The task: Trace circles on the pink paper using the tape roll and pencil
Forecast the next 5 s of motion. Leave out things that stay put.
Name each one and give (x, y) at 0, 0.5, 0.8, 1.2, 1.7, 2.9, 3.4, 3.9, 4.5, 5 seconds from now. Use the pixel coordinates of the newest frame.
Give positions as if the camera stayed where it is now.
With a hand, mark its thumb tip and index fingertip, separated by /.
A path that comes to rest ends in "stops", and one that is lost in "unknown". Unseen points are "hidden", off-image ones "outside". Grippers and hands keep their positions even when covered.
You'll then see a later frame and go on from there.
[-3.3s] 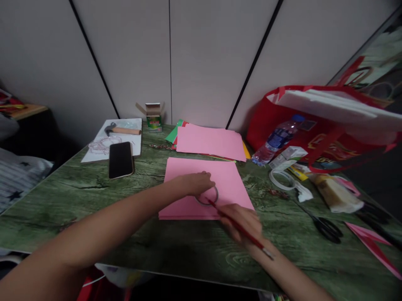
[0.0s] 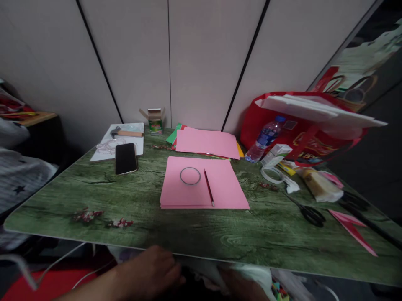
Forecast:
thin tape roll: (190, 176) (190, 176) (190, 176) (190, 176) hidden (172, 154) (165, 158) (157, 162) (156, 163) (154, 160)
red pencil: (209, 187) (209, 187) (209, 187) (209, 187) (208, 186) (240, 167) (224, 172) (230, 168) (244, 161) (244, 138)
white plush pillow: (192, 272) (183, 278) (186, 289) (195, 248) (181, 243) stops
pink paper sheet: (203, 181) (203, 181) (203, 181) (203, 181) (203, 181) (203, 181) (201, 182) (202, 180) (218, 161) (213, 136)
left hand: (176, 280)/(174, 280) (117, 293)/(149, 273) (123, 285)/(152, 270) (163, 200)/(165, 205) (197, 160)/(208, 156) (168, 144)/(171, 147) (167, 160)/(169, 151) (168, 160)/(168, 153) (165, 162)/(169, 157) (164, 160)/(167, 161)

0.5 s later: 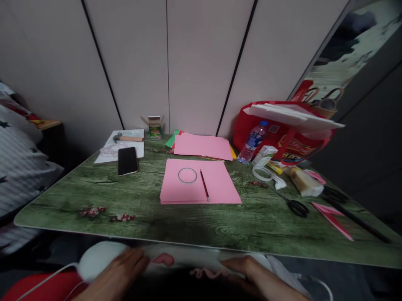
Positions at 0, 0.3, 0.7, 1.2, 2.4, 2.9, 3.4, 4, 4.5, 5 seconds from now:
thin tape roll: (187, 175) (187, 175) (187, 175) hidden (172, 154) (165, 159) (159, 163) stops
red pencil: (205, 185) (205, 185) (205, 185) (205, 183) (234, 167) (220, 172) (225, 168) (237, 160) (237, 141) (220, 148)
white plush pillow: (182, 264) (185, 267) (193, 236) (180, 233) stops
pink paper sheet: (199, 180) (199, 180) (199, 180) (199, 180) (199, 180) (198, 180) (199, 178) (213, 161) (209, 139) (203, 147)
left hand: (122, 277)/(152, 260) (132, 258)/(156, 248) (164, 194)/(166, 200) (194, 158)/(204, 154) (169, 146)/(171, 149) (167, 160)/(169, 153) (168, 161)/(168, 155) (165, 163)/(169, 158) (165, 162)/(167, 163) (165, 161)/(168, 163)

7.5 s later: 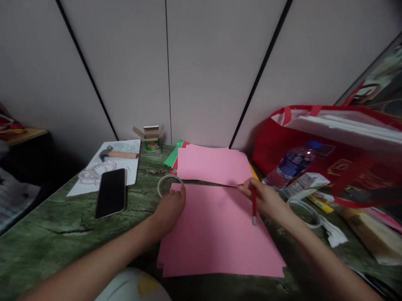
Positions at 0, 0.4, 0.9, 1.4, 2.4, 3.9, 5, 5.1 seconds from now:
thin tape roll: (170, 186) (177, 196) (176, 206) (173, 194) (184, 204) (184, 200) stops
red pencil: (254, 201) (211, 215) (211, 215) (214, 211) (219, 204) (220, 175) (194, 171) (187, 171)
left hand: (172, 209)/(183, 190) (180, 214)/(186, 206) (185, 227)/(196, 212) (179, 210)/(191, 198) (184, 223)/(182, 183) (191, 217)/(198, 205) (186, 216)/(198, 204) (187, 216)/(197, 204)
right hand: (238, 191)/(244, 196) (201, 210)/(197, 193) (203, 207)/(201, 196) (197, 254)/(197, 259) (212, 193)/(209, 192) (199, 170)/(194, 174) (184, 173)/(183, 176) (180, 175)/(181, 176)

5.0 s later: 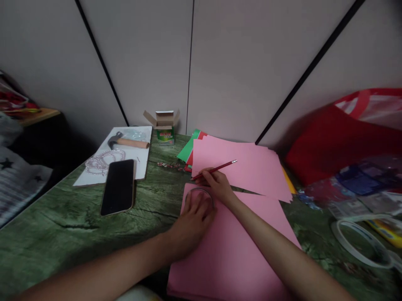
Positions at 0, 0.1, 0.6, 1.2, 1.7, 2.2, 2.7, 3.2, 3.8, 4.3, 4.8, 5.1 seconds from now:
red pencil: (215, 170) (206, 170) (187, 170) (182, 172) (196, 165) (215, 167) (229, 177) (241, 191) (243, 240) (236, 256) (204, 252) (199, 268)
left hand: (201, 222)/(216, 209) (202, 223)/(215, 209) (200, 220)/(215, 211) (196, 219)/(214, 208) (195, 219)/(215, 208) (207, 219)/(218, 210) (205, 218)/(218, 211) (194, 210)/(214, 202) (200, 207)/(209, 207) stops
right hand: (202, 172)/(200, 174) (197, 174)/(197, 174) (185, 178)/(181, 177) (180, 182)/(178, 182) (192, 173)/(191, 174) (206, 173)/(207, 174) (215, 179)/(216, 182) (225, 190)/(222, 192) (227, 225)/(222, 221) (220, 242)/(212, 236) (204, 242)/(190, 222) (196, 252)/(187, 242)

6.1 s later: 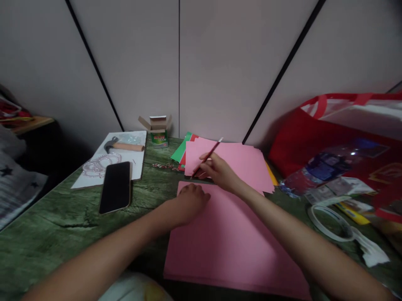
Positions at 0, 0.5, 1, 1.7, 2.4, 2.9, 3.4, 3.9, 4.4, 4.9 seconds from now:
thin tape roll: (192, 196) hidden hidden (192, 196) (216, 202) (214, 202) (215, 201) (210, 200) stops
red pencil: (207, 158) (161, 184) (164, 176) (253, 172) (271, 192) (263, 190) (230, 165) (209, 170) (198, 172) (196, 173)
pink paper sheet: (229, 233) (229, 233) (229, 233) (229, 233) (225, 229) (220, 235) (217, 234) stops
left hand: (194, 204)/(201, 203) (196, 207)/(205, 200) (197, 211)/(206, 203) (191, 206)/(200, 202) (211, 220)/(219, 208) (214, 221)/(215, 214) (219, 226)/(229, 212) (220, 226)/(225, 210) (218, 224)/(224, 207) (218, 225)/(224, 206)
right hand: (200, 165)/(200, 161) (171, 196)/(169, 200) (169, 183)/(166, 186) (246, 174)/(246, 181) (267, 193)/(265, 199) (259, 191)/(256, 197) (221, 168)/(222, 171) (204, 172)/(207, 176) (196, 179)/(198, 181) (195, 180)/(197, 181)

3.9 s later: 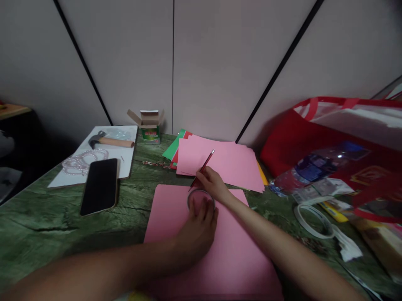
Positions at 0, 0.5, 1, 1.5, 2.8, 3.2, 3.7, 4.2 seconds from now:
red pencil: (202, 170) (190, 172) (188, 173) (204, 168) (244, 204) (242, 235) (231, 264) (201, 254)
left hand: (211, 227)/(216, 210) (209, 225)/(216, 207) (208, 226)/(216, 207) (210, 220)/(213, 205) (206, 210)/(206, 212) (206, 209)/(205, 212) (200, 209)/(206, 212) (199, 214)/(211, 198)
right hand: (196, 172)/(199, 176) (188, 179)/(189, 181) (187, 180)/(188, 181) (201, 173)/(202, 175) (229, 201)/(225, 200) (226, 222)/(223, 219) (219, 248)/(211, 241) (197, 238)/(190, 230)

